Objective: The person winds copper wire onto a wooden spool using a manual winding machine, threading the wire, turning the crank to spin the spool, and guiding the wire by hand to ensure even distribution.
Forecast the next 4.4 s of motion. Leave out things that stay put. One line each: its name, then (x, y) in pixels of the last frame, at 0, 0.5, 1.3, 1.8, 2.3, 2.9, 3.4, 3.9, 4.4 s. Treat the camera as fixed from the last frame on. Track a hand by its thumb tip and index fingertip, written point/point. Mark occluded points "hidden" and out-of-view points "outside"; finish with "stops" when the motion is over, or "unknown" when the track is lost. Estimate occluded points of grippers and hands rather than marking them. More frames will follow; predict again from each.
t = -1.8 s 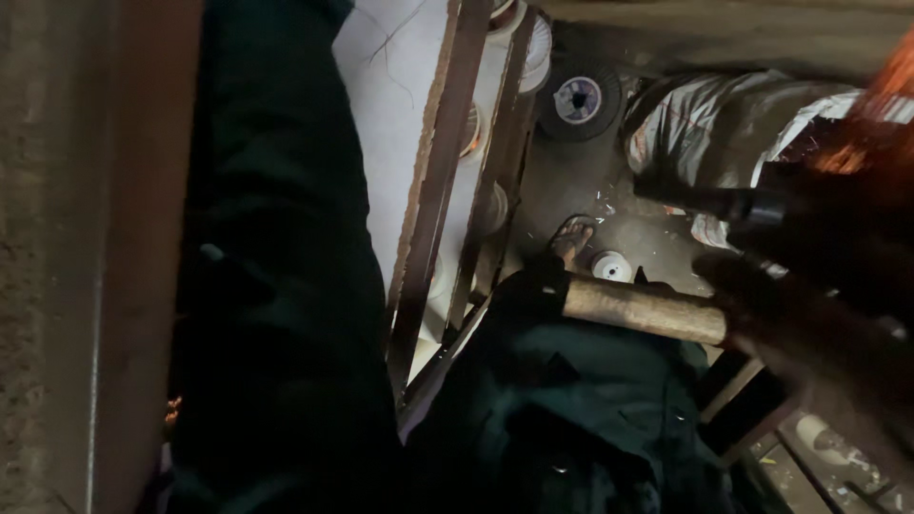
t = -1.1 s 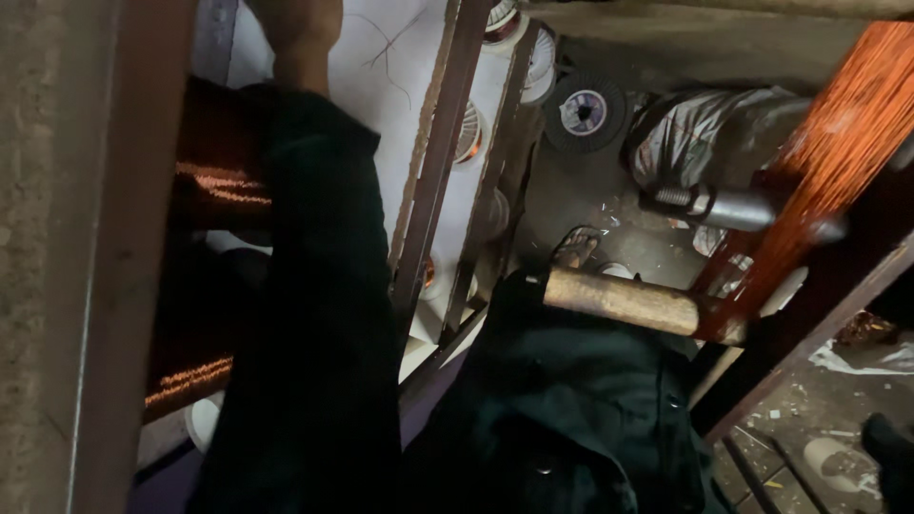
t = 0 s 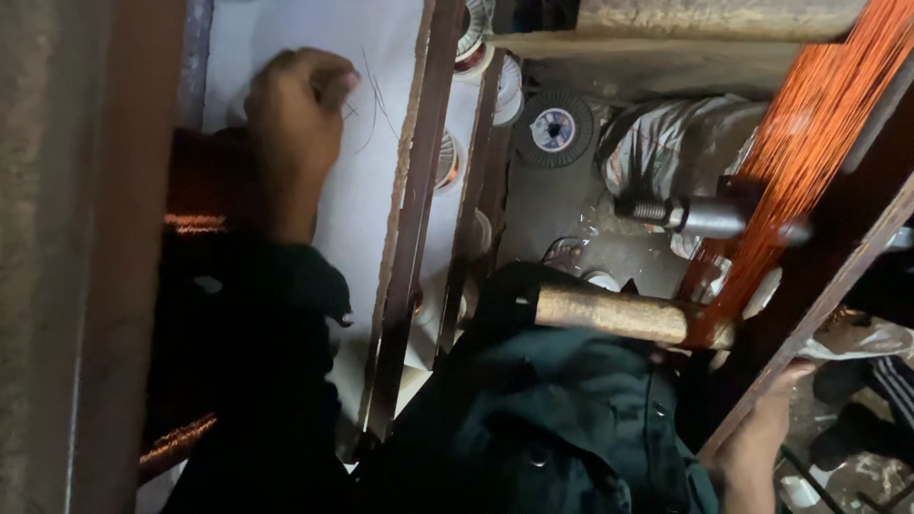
wooden winding spool with copper coil: (793, 228) (798, 227) (779, 215) (771, 226) (776, 215) (811, 217) (806, 211) (801, 212) (796, 215)
left hand: (353, 75)/(340, 70) (364, 140)/(367, 132) (355, 153)/(365, 146) (391, 175)/(375, 144) (396, 142)/(390, 121) (680, 273)/(698, 260) (706, 254)/(724, 228) (716, 281)/(727, 253) (697, 289)/(739, 266)
right hand: (797, 375)/(762, 356) (818, 368)/(783, 341) (701, 337)/(768, 290) (693, 316)/(731, 329) (683, 302)/(709, 310) (706, 302)/(734, 300) (705, 301)/(742, 287) (705, 298)/(741, 281) (693, 306)/(724, 296)

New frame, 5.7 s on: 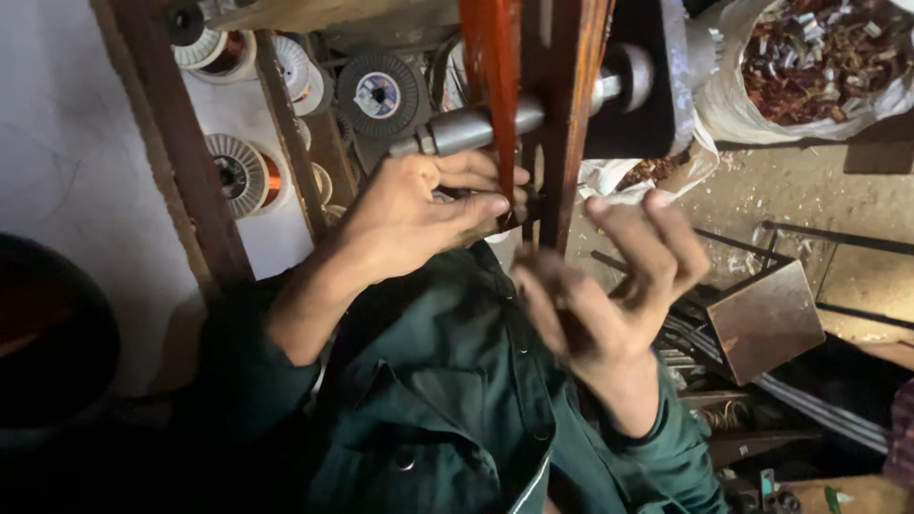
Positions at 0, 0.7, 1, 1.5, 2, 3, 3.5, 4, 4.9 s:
wooden winding spool with copper coil: (528, 114) (514, 107) (519, 107) (466, 134) (444, 137) (436, 133) (394, 145) (421, 112) (518, 68)
left hand: (499, 206)/(512, 189) (485, 206)/(485, 198) (487, 203)/(497, 190) (478, 231)/(494, 218) (486, 244)/(503, 227) (494, 224)/(510, 209) (478, 248)/(492, 234) (494, 224)/(506, 210) (489, 197)/(492, 179)
right hand: (519, 257)/(530, 247) (542, 236)/(537, 224) (542, 237)/(531, 209) (527, 229)/(554, 227) (546, 276)/(566, 250) (542, 264)/(560, 236) (523, 244)/(526, 234) (519, 260)/(536, 245) (516, 208)/(522, 199)

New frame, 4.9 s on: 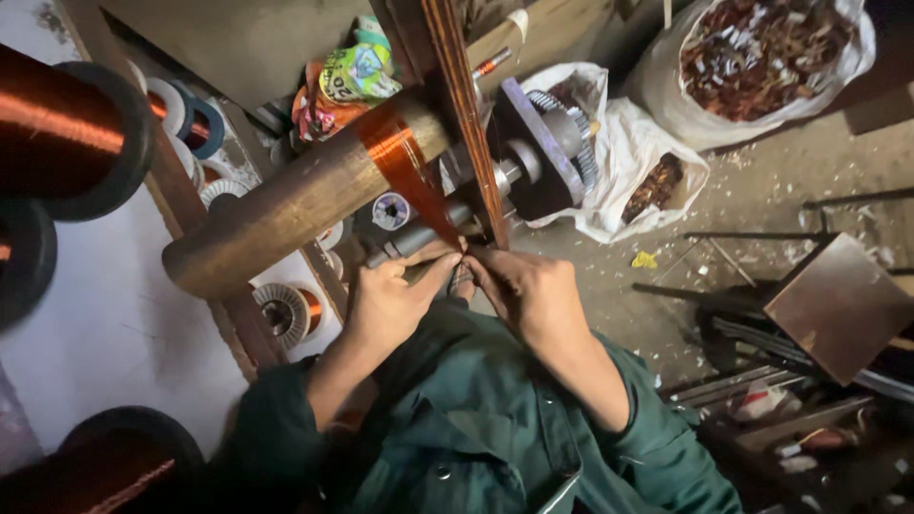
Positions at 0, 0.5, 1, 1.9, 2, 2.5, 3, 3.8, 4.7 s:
wooden winding spool with copper coil: (436, 164) (432, 157) (433, 154) (425, 151) (427, 147) (433, 155) (431, 148) stops
left hand: (452, 266)/(451, 250) (451, 258)/(450, 242) (453, 260)/(452, 248) (451, 256)/(452, 247) (451, 255)/(450, 245) (457, 261)/(447, 247) (460, 270)/(453, 240) (457, 256)/(451, 240) (455, 253)/(442, 231)
right hand: (472, 268)/(475, 259) (465, 263)/(471, 259) (466, 262)/(471, 260) (476, 273)/(481, 249) (483, 280)/(481, 243) (474, 294)/(477, 271) (473, 263)/(477, 253) (472, 262)/(476, 250) (470, 305)/(482, 298)

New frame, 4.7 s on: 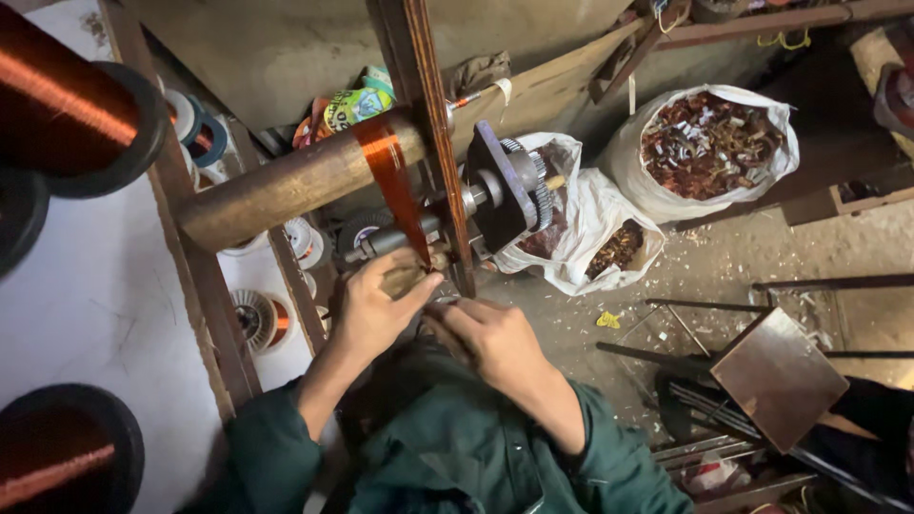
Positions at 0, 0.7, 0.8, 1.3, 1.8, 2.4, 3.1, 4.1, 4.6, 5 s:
wooden winding spool with copper coil: (414, 178) (441, 203) (436, 200) (453, 231) (446, 159) (418, 124) (422, 112) (434, 106) (416, 129) (427, 108)
winding machine crank handle: (556, 183) (556, 183) (556, 183) (556, 183) (600, 174) (587, 166) (589, 108) (575, 140) (603, 128) (577, 52)
left hand: (428, 277)/(417, 256) (419, 332)/(398, 331) (437, 337)/(418, 340) (456, 363)/(465, 348) (478, 396)/(477, 385) (474, 419)/(477, 407) (472, 422)/(481, 410) (479, 429)/(490, 419) stops
right hand: (438, 324)/(450, 319) (467, 312)/(465, 279) (466, 317)/(466, 276) (514, 352)/(491, 319) (584, 234)/(584, 202) (564, 195)/(582, 181) (574, 139)/(567, 129) (550, 166)/(563, 160) (587, 161)/(588, 153) (554, 75)/(562, 78)

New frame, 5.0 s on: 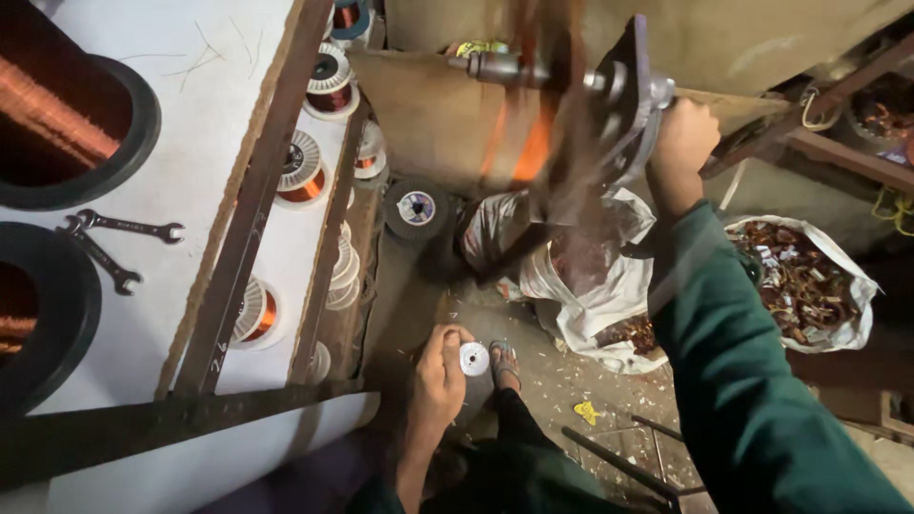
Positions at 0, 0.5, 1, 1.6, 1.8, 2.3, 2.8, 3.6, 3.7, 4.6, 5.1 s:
winding machine crank handle: (685, 126) (642, 201) (690, 164) (648, 177) (640, 209) (693, 150) (652, 175) (696, 128) (683, 124) (697, 153) (656, 176)
right hand: (668, 110)/(672, 118) (618, 192)/(636, 196) (667, 153)/(670, 149) (624, 158)/(636, 164) (620, 199)/(637, 203) (675, 145)/(672, 135) (627, 157)/(644, 163) (677, 110)/(677, 113) (659, 105)/(666, 112) (678, 136)/(677, 130) (631, 160)/(643, 167)

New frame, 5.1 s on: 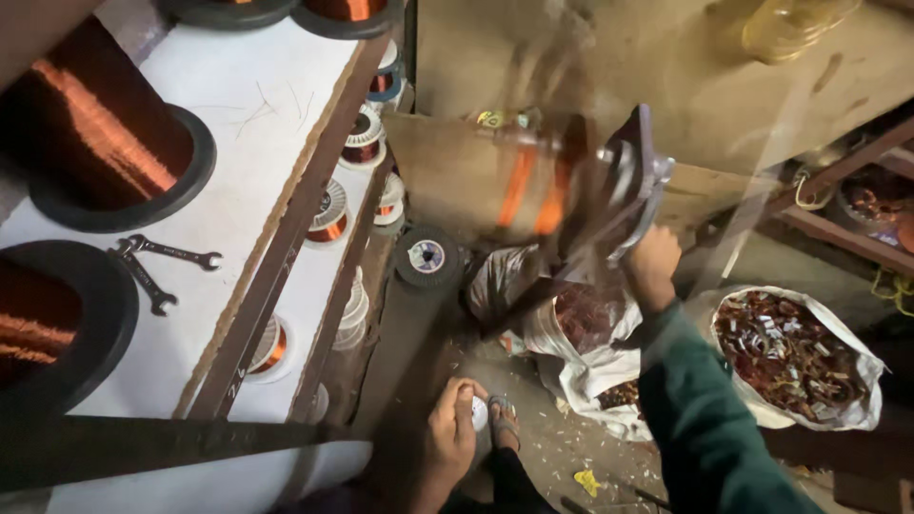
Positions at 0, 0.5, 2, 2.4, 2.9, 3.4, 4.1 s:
wooden winding spool with copper coil: (564, 157) (570, 146) (567, 151) (549, 155) (533, 201) (540, 192) (553, 178)
winding machine crank handle: (653, 250) (683, 268) (671, 215) (640, 268) (678, 223) (687, 234) (701, 251)
left hand: (463, 391)/(478, 396) (469, 390)/(483, 396) (468, 398)/(482, 400) (469, 396)/(483, 399) (468, 381)/(482, 387) (469, 387)/(481, 391) (478, 408)/(490, 411)
right hand: (629, 234)/(640, 240) (663, 252)/(666, 245) (656, 194)/(660, 202) (621, 256)/(635, 256) (664, 221)/(671, 213) unknown

